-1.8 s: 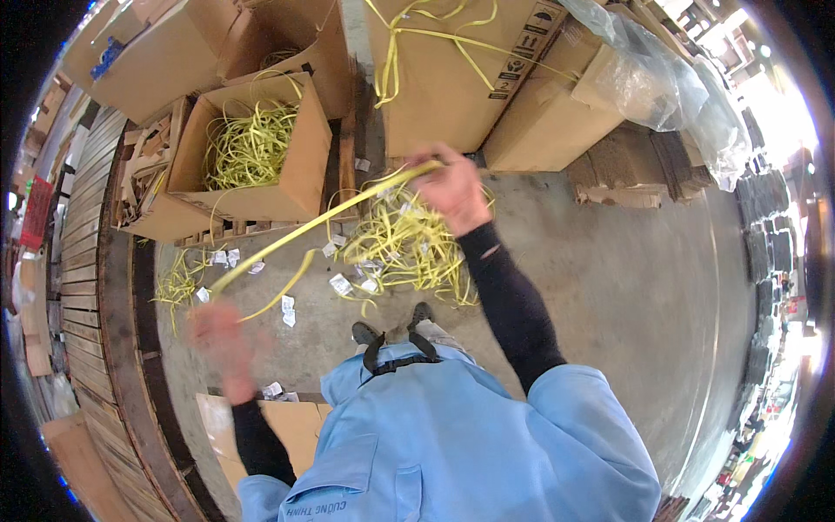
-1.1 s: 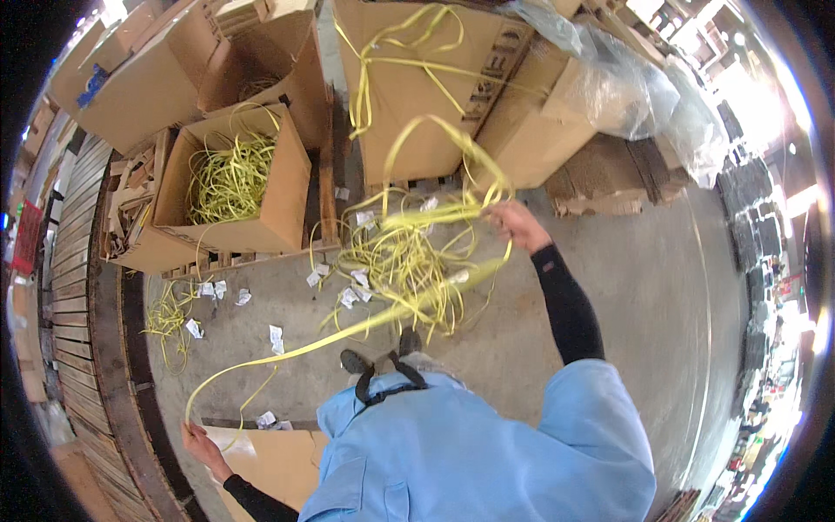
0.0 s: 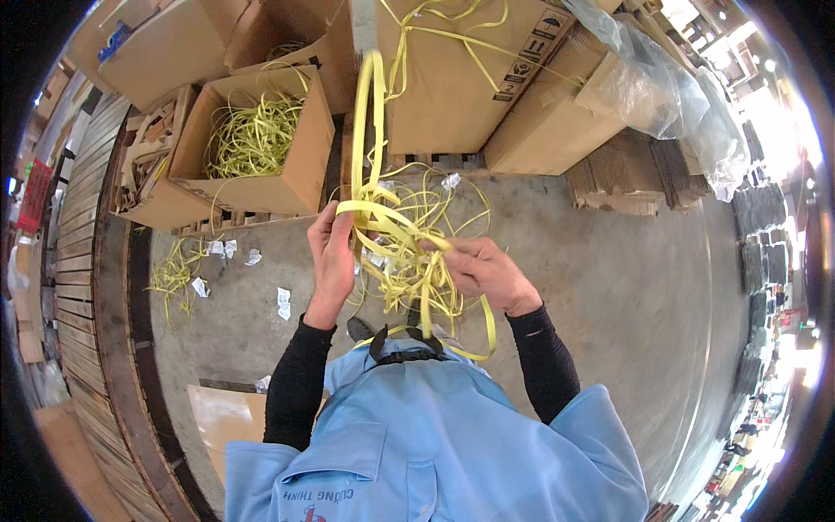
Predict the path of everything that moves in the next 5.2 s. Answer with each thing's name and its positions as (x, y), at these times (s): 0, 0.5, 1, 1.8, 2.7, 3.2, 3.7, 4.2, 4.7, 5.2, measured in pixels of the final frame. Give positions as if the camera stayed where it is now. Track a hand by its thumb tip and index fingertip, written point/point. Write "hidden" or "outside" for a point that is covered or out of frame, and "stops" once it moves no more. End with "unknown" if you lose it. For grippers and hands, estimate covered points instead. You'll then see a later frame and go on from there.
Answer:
long tangled yellow plastic strap: (389, 224) (395, 250) (411, 236) (439, 236) (455, 289) (455, 221) (430, 255) (485, 228) (382, 213) (534, 214)
left hand: (347, 211)/(359, 206) (376, 251)/(378, 242) (387, 283)/(398, 252) (398, 325)/(396, 321) (307, 313)/(305, 317) (449, 310)/(454, 283) (388, 218)/(392, 211) (423, 205)/(459, 230) (224, 286)/(230, 270) (137, 389)/(134, 385)
right hand: (448, 258)/(424, 252) (406, 285)/(404, 274) (448, 258)/(446, 292) (455, 231)/(456, 234) (549, 234)/(548, 244) (486, 232)/(478, 219) (505, 252)/(488, 233) (517, 282)/(512, 264) (502, 165)/(485, 164) (581, 174)/(570, 177)

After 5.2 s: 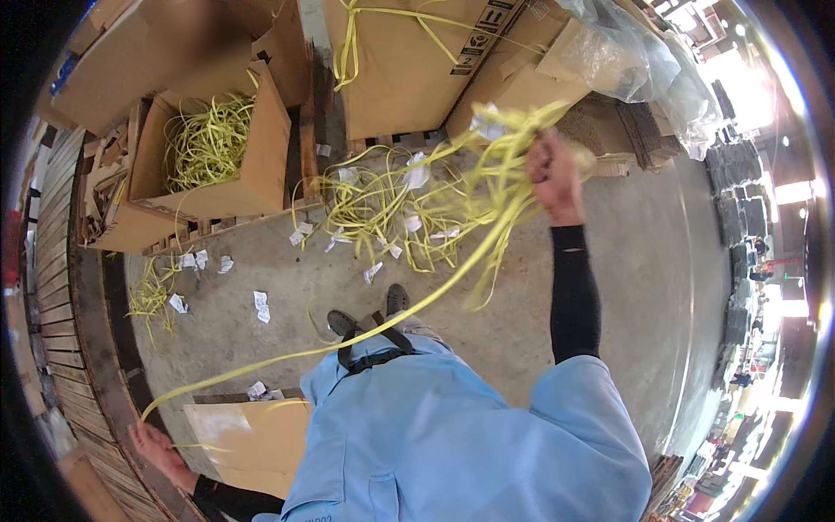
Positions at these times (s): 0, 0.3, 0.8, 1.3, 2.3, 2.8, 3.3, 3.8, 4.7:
long tangled yellow plastic strap: (502, 196) (489, 172) (498, 178) (416, 217) (536, 205) (443, 188) (427, 184) (404, 220) (441, 188)
left hand: (135, 427)/(132, 423) (185, 390)/(178, 384) (242, 421)/(223, 410) (415, 221)/(392, 217) (410, 188)/(395, 173) (456, 218)/(447, 176) (379, 209)/(403, 194) (378, 236)/(372, 199) (344, 252)/(357, 262)
right hand: (549, 146)/(538, 150) (506, 170)/(501, 171) (538, 162)/(525, 167) (427, 258)/(415, 261) (576, 219)/(561, 212) (472, 263)/(443, 269) (430, 233)/(405, 217) (414, 258)/(407, 234) (456, 219)/(432, 206)

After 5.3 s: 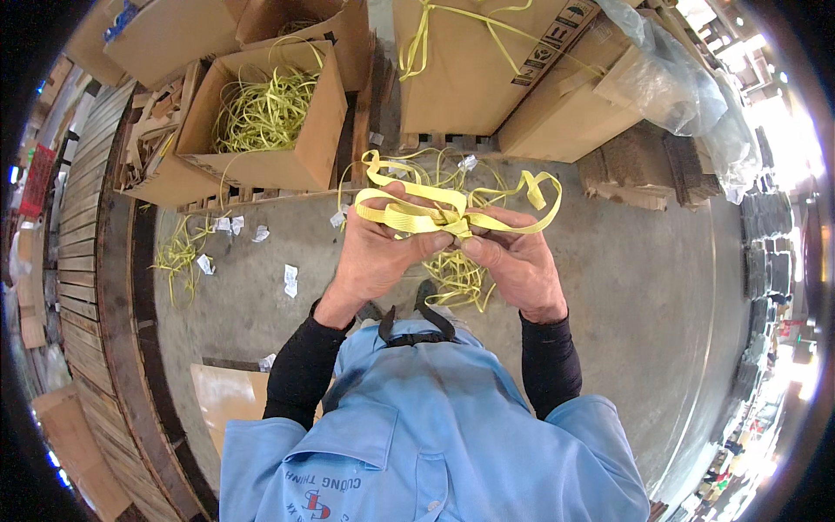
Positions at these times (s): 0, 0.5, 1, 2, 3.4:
long tangled yellow plastic strap: (450, 215) (443, 219) (438, 244) (408, 263) (401, 322)
left hand: (447, 239)/(437, 203) (432, 238)/(423, 221) (395, 267)/(418, 234) (396, 285)/(385, 283) (395, 344)/(396, 334)
right hand: (467, 245)/(456, 215) (449, 243)/(451, 233) (448, 272)/(450, 261) (411, 288)/(413, 289) (416, 348)/(410, 336)

